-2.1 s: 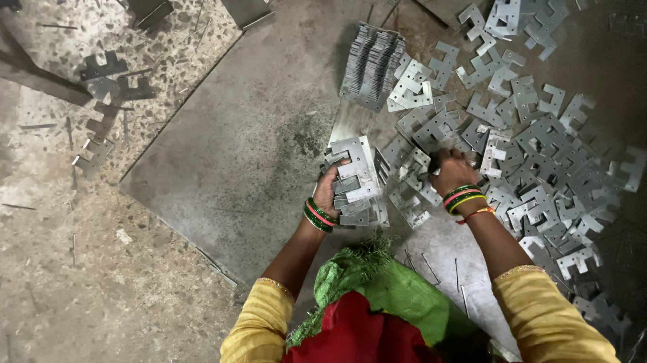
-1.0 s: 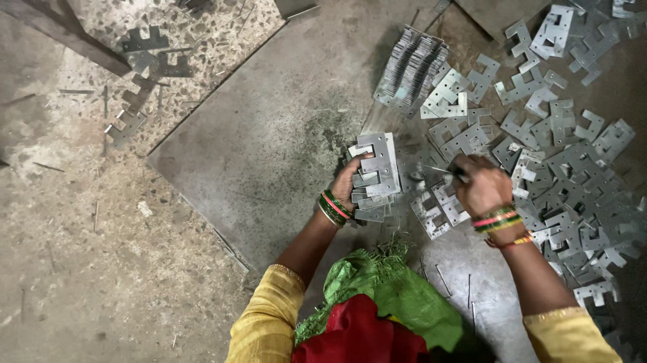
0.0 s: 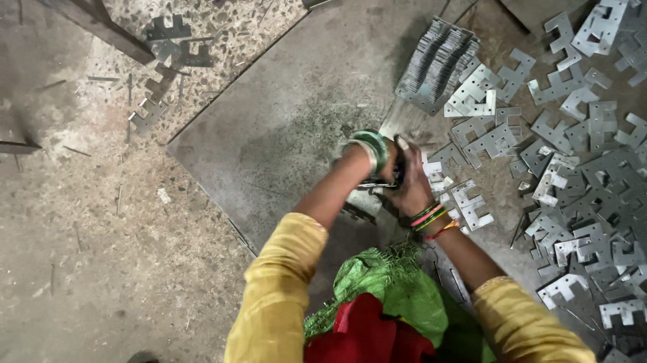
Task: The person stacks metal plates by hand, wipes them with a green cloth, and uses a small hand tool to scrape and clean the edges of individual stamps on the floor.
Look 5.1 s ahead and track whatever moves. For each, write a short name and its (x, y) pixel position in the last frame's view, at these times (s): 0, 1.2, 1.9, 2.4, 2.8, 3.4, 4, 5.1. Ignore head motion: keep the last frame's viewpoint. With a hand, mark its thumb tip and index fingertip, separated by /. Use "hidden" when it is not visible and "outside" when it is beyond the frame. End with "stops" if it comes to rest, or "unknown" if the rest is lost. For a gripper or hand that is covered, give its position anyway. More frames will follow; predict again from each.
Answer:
bunch of E-shaped metal plates: (384, 173) (366, 163) (395, 106) stops
bunch of E-shaped metal plates: hidden hidden hidden hidden hidden hidden (411, 142) (374, 180)
left hand: (398, 182)/(396, 163) (337, 125)/(356, 114) (379, 151)/(361, 125) (395, 170)/(383, 141) (393, 174)/(382, 147) (394, 167)/(387, 142) (380, 145)/(383, 136) (378, 171)/(378, 163)
right hand: (381, 190)/(399, 139) (361, 186)/(391, 135) (446, 89)/(462, 58) (444, 114)/(470, 83) (463, 137)/(494, 110) (482, 70)/(497, 71) (441, 162)/(441, 149) (436, 177)/(433, 165)

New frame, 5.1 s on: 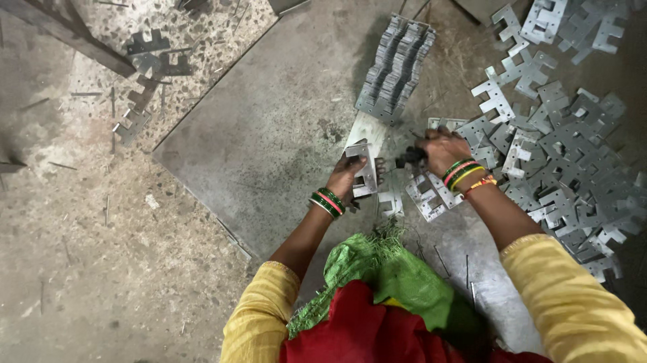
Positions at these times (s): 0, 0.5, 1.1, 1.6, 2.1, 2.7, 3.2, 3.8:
bunch of E-shaped metal plates: (362, 168) (365, 170) (361, 167) (376, 177) (386, 181) (386, 178) (388, 172) (393, 178)
left hand: (366, 158)/(365, 153) (367, 156)/(366, 144) (362, 149)/(361, 137) (361, 143)/(389, 148) (375, 147)/(377, 150) (376, 143)/(396, 157) (375, 144)/(397, 156) (385, 145)/(401, 157)
right hand: (421, 160)/(418, 149) (389, 186)/(407, 182) (422, 196)/(417, 180) (440, 192)/(449, 177) (430, 194)/(437, 172) (442, 198)/(431, 172) (483, 133)/(467, 120) (452, 146)/(451, 117)

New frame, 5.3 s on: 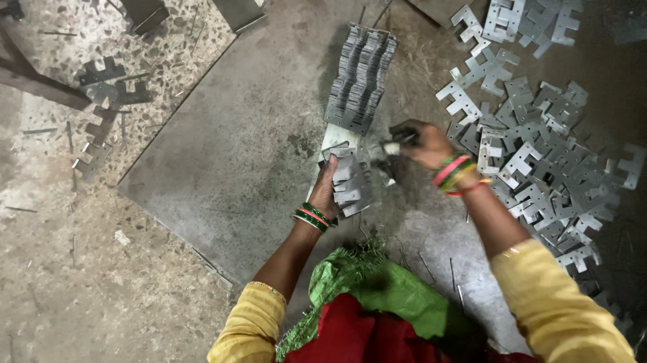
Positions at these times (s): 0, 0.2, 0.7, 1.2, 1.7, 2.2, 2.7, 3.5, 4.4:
bunch of E-shaped metal plates: (351, 182) (344, 184) (308, 181) (313, 180) (343, 158) (344, 128) (350, 118) (342, 100) (342, 100)
left hand: (331, 159)/(347, 156) (328, 154)/(344, 153) (287, 158)/(311, 158) (311, 169)/(311, 156) (333, 167)/(344, 150) (343, 150)/(326, 95) (350, 134)/(321, 78) (432, 125)/(451, 88) (489, 288)/(501, 264)
right hand: (397, 157)/(395, 140) (373, 154)/(385, 128) (395, 209)/(387, 194) (352, 156)/(351, 140) (368, 133)/(383, 109) (356, 149)/(379, 116) (353, 135)/(373, 98) (632, 277)/(639, 267) (585, 255)/(591, 231)

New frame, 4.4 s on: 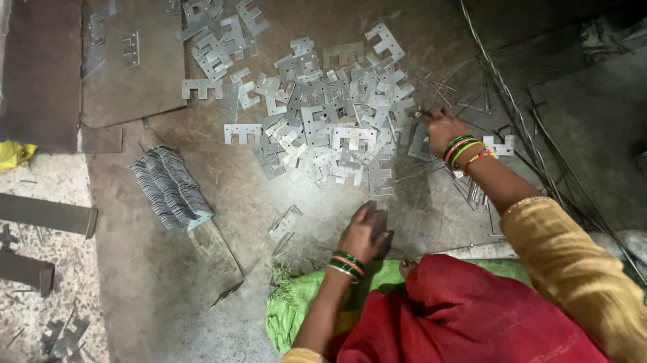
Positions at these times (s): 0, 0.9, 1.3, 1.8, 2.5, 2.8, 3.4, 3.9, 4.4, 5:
small bunch of E-shaped metal plates: hidden hidden hidden (288, 231) (220, 288) (226, 290) (222, 301) (230, 280) (253, 246) (281, 221)
left hand: (385, 234)/(377, 208) (385, 200)/(390, 193) (373, 203)/(376, 199) (261, 233)/(267, 224) (200, 287)/(197, 281) (207, 291)/(205, 284) (205, 303)/(202, 298) (211, 281)/(207, 272) (240, 245)/(234, 236) (274, 215)/(265, 207)
right hand: (435, 134)/(419, 115) (425, 146)/(410, 139) (430, 138)/(425, 122) (291, 211)/(276, 186) (345, 242)/(334, 230) (289, 270)/(278, 268) (311, 251)/(307, 238) (354, 236)/(342, 229) (406, 259)/(382, 247) (397, 221)/(385, 214)

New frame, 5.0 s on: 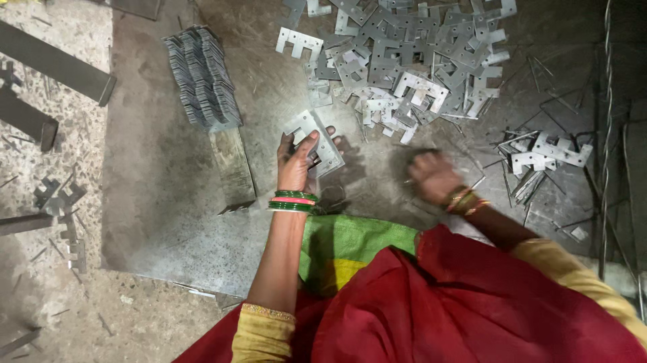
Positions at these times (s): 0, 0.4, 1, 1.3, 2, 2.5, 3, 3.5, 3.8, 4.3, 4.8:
small bunch of E-shaped metal plates: (314, 143) (359, 137) (355, 151) (410, 158) (453, 208) stops
left hand: (314, 133)/(304, 122) (359, 127)/(351, 111) (358, 144)/(334, 137) (397, 170)/(379, 146) (289, 146)/(283, 153) (286, 195)/(306, 182) (288, 221)/(282, 214) (288, 169)/(284, 189) (285, 246)/(284, 223) (279, 218)/(279, 224) (292, 223)/(290, 217)
right hand: (425, 183)/(415, 172) (416, 212)/(409, 200) (438, 172)/(434, 151) (422, 182)/(417, 162) (487, 184)/(490, 174) (495, 171)/(500, 158) (537, 152)/(545, 138) (517, 173)/(522, 166) (497, 181)/(505, 159) (501, 180)/(510, 162) (493, 172)/(504, 162)

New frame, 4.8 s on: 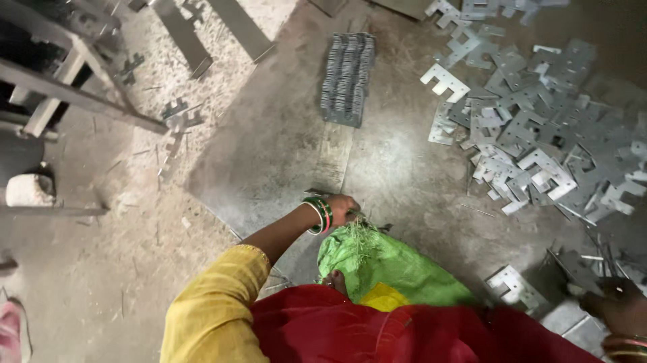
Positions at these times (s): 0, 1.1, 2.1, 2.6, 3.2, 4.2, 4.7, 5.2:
thin metal scraper blade: (577, 272) (359, 234) (387, 223) (345, 258) (402, 208) (387, 221) (422, 176) (393, 218)
frayed green woven sack: (379, 265) (375, 274) (356, 272) (362, 275) (360, 272) (369, 265) (372, 267) (378, 265)
left hand: (353, 220)/(352, 214) (373, 197)/(377, 192) (344, 224)/(332, 212) (360, 221)/(353, 216) (342, 172)/(339, 181) (377, 186)/(377, 180) (349, 278)/(358, 239) (351, 235)/(352, 244)
right hand: (584, 280)/(600, 277) (375, 237)/(352, 238) (431, 224)/(405, 217) (370, 262)/(348, 260) (428, 220)/(419, 212) (402, 213)/(385, 215) (458, 190)/(438, 172) (430, 208)/(407, 204)

